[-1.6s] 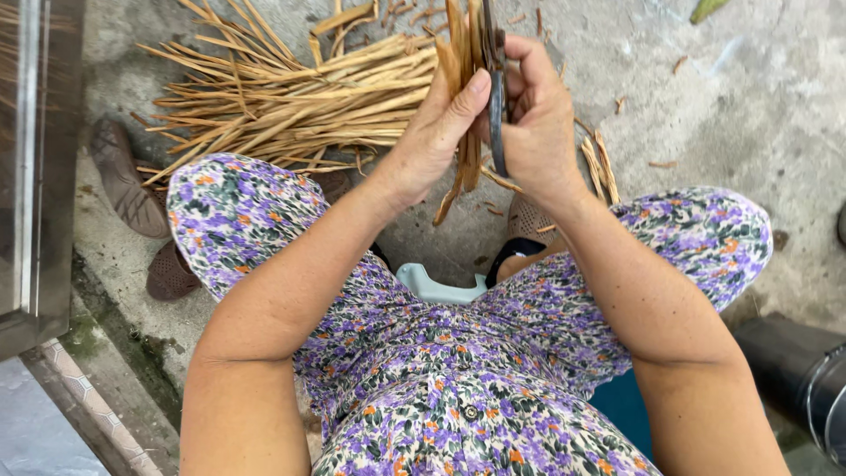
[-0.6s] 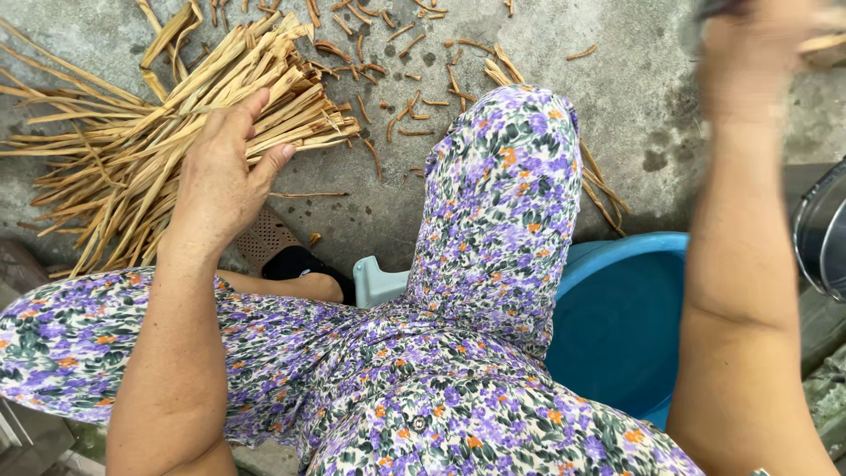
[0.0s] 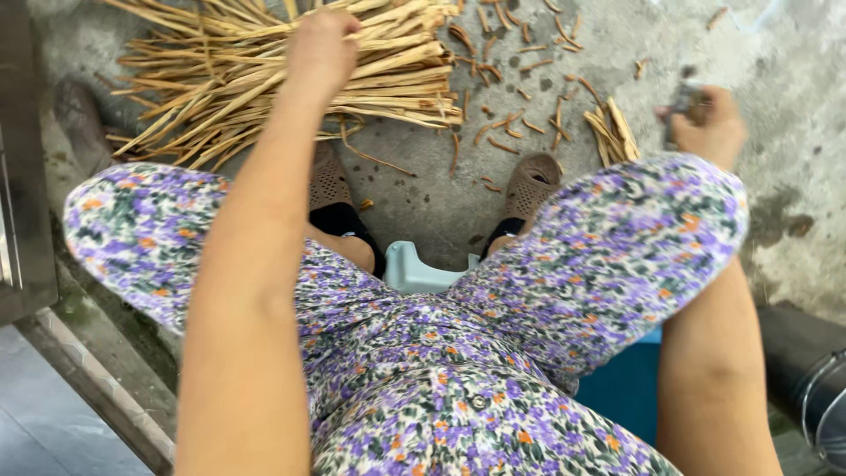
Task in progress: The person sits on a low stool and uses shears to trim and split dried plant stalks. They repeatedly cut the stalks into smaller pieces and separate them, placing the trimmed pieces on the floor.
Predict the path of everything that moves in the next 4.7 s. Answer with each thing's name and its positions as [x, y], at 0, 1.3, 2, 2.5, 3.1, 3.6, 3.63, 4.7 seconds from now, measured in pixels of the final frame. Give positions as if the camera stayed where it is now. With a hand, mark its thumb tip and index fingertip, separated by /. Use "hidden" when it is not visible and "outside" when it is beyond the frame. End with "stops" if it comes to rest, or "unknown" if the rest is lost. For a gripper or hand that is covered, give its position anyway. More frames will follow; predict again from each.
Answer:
large metal shears: [685, 100] outside [536, 1] [496, 53] [492, 56] [616, 33] [619, 35] [496, 43]
small bunch of dried stalks: hidden outside [404, 10] [380, 16] [386, 17] [425, 36] [435, 40] [424, 68]
left hand: [360, 38]/[360, 22] [455, 14]/[467, 17] [451, 20]/outside [424, 32]/outside [429, 29]/[429, 10] [466, 43]/[467, 20] [477, 51]/[479, 25] [420, 34]/[420, 26]
right hand: [670, 96]/[689, 70] outside [464, 89]/[498, 3] [431, 146]/[494, 8] [433, 143]/[492, 32] [493, 78]/[551, 3] [495, 78]/[556, 1] [434, 142]/[502, 3]

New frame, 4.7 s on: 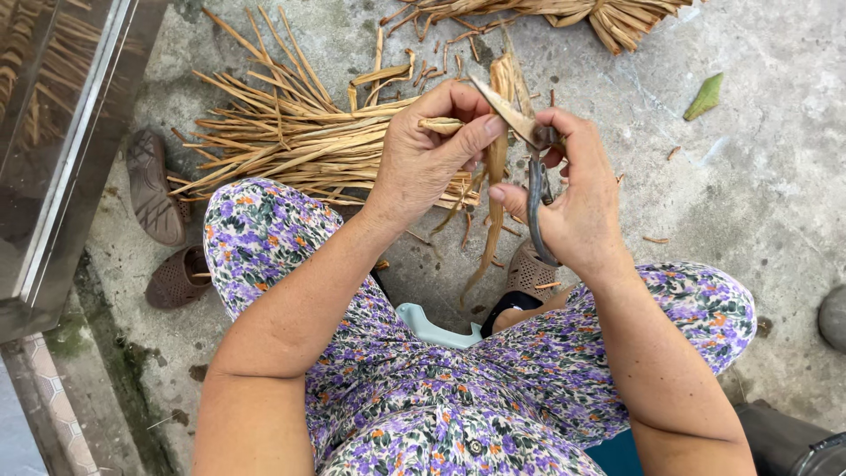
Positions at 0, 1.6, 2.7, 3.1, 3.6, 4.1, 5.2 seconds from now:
large metal shears: [538, 138] [613, 137] [564, 131] [554, 142] [553, 146] [626, 131] [582, 119]
small bunch of dried stalks: [492, 145] [317, 149] [483, 121] [488, 140] [488, 144] [346, 134] [475, 89]
left hand: [494, 125]/[492, 121] [448, 111]/[437, 104] [516, 89]/[514, 78] [517, 119]/[514, 114] [524, 117]/[521, 109] [440, 68]/[420, 66] [507, 37]/[514, 12]
right hand: [488, 196]/[543, 116] [573, 142]/[584, 127] [514, 184]/[576, 112] [499, 195]/[559, 117] [507, 190]/[557, 133] [581, 148]/[603, 116] [530, 161]/[587, 101]

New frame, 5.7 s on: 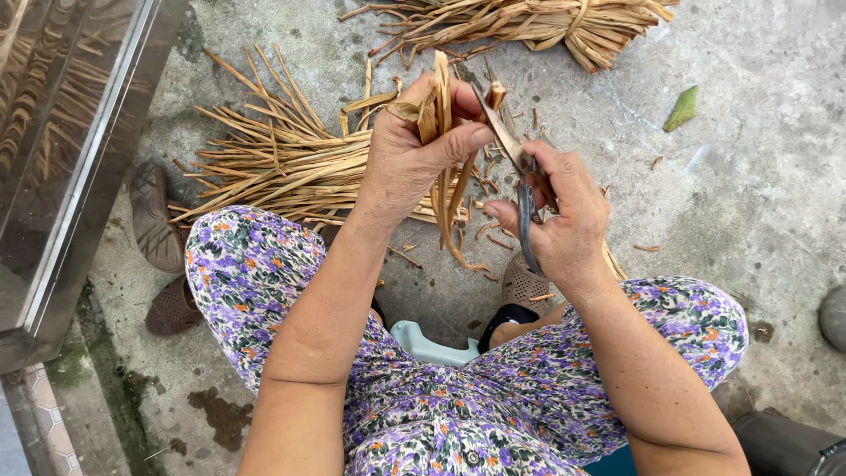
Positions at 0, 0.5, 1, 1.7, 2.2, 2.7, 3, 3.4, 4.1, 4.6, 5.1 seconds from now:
large metal shears: [525, 164] [532, 165] [531, 165] [561, 157] [581, 155] [581, 147] [584, 137] [533, 155] [531, 178] [541, 162] [554, 150]
small bunch of dried stalks: [447, 145] [450, 151] [457, 151] [437, 124] [354, 154] [390, 152] [454, 119] [443, 151] [464, 166] [464, 173] [487, 161]
left hand: [479, 130]/[477, 103] [492, 135]/[488, 118] [490, 132]/[484, 123] [445, 80]/[453, 75] [435, 123]/[432, 113] [442, 156]/[445, 149] [491, 84]/[494, 75] [487, 122]/[487, 103] [496, 147]/[488, 144] [496, 149]/[490, 146] [511, 140]/[516, 125]
right hand: [483, 208]/[524, 147] [488, 214]/[533, 145] [480, 215]/[533, 144] [513, 191]/[547, 146] [535, 178]/[563, 145] [537, 172]/[563, 146] [531, 170]/[569, 131] [484, 198]/[539, 131] [481, 218]/[531, 159] [498, 200]/[530, 159] [487, 197]/[531, 146]

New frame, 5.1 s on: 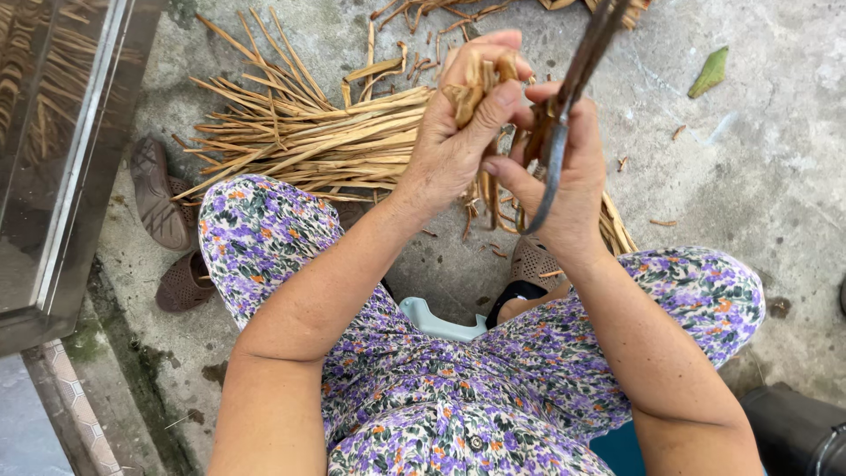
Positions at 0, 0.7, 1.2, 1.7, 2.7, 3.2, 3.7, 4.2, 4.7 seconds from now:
large metal shears: [562, 106] [732, 179] [812, 213] [647, 195] [652, 86] [611, 98] [614, 65] [569, 115] [556, 125]
small bunch of dried stalks: [489, 119] [620, 123] [830, 189] hidden hidden hidden hidden hidden hidden
small bunch of dried stalks: hidden hidden hidden hidden hidden [426, 126] [522, 23] [534, 84] [496, 117]
large loose pile of dried stalks: [328, 143] [328, 143] [328, 143] [328, 143] [347, 161] [355, 159] stops
left hand: [514, 93]/[520, 77] [477, 151]/[478, 129] [427, 147]/[425, 116] [405, 120]/[400, 111] [396, 174]/[376, 140] [437, 138]/[435, 123] [503, 69]/[515, 47] [527, 112]/[548, 91] [515, 97]/[533, 122]

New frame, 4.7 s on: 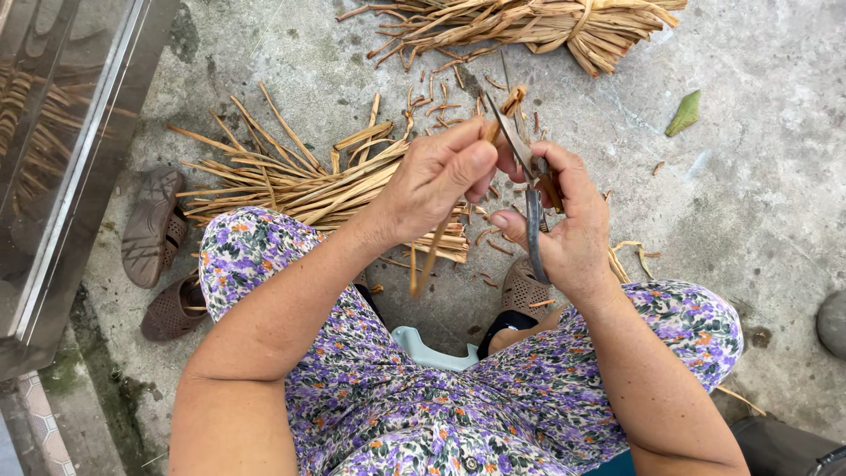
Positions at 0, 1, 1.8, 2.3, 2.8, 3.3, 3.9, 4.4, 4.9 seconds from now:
large metal shears: [531, 172] [527, 176] [597, 156] [595, 161] [585, 129] [556, 151] stops
small bunch of dried stalks: [469, 165] [483, 188] [398, 183] [374, 181] [467, 107] [500, 134] [509, 148] [514, 149] [494, 137]
left hand: [486, 148]/[507, 169] [514, 170]/[510, 174] unknown
right hand: [489, 220]/[535, 147] [479, 224]/[530, 157] [573, 155]/[564, 154] [568, 163]/[563, 159] [537, 168]/[577, 121] [502, 200]/[564, 137] [496, 199]/[569, 130] [504, 199]/[566, 135] [515, 190]/[557, 141]

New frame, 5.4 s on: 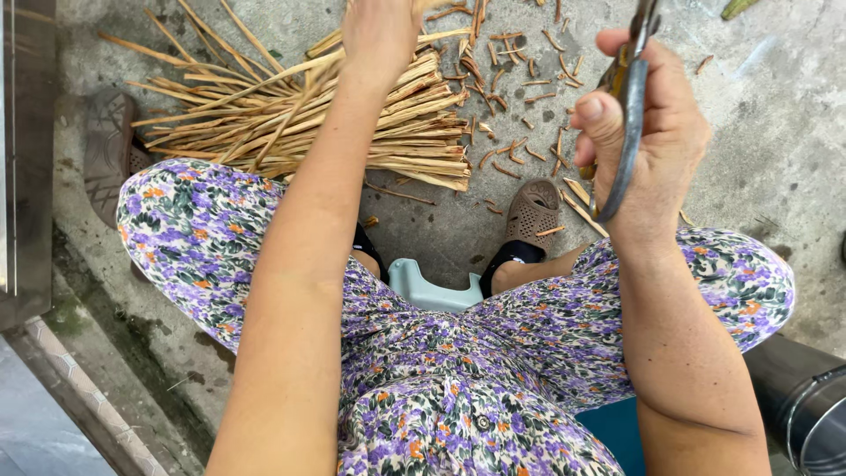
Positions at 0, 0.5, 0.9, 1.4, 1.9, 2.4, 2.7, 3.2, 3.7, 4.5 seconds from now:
large metal shears: [631, 69] [624, 59] [622, 48] [629, 36] [632, 50] [548, 87] [541, 88] [538, 82] [536, 87] [583, 60]
small bunch of dried stalks: [403, 57] [357, 65] [352, 58] [460, 76] [481, 81] [467, 76] [455, 73] [460, 78] [464, 82] [476, 67]
right hand: [588, 98]/[611, 46] [575, 96]/[601, 57] [576, 85]/[602, 36] [553, 107]/[608, 17] [540, 131]/[605, 40] [492, 148]/[558, 55] [482, 158]/[548, 59] [477, 150]/[549, 49] [490, 147]/[532, 72] [511, 112]/[545, 55]

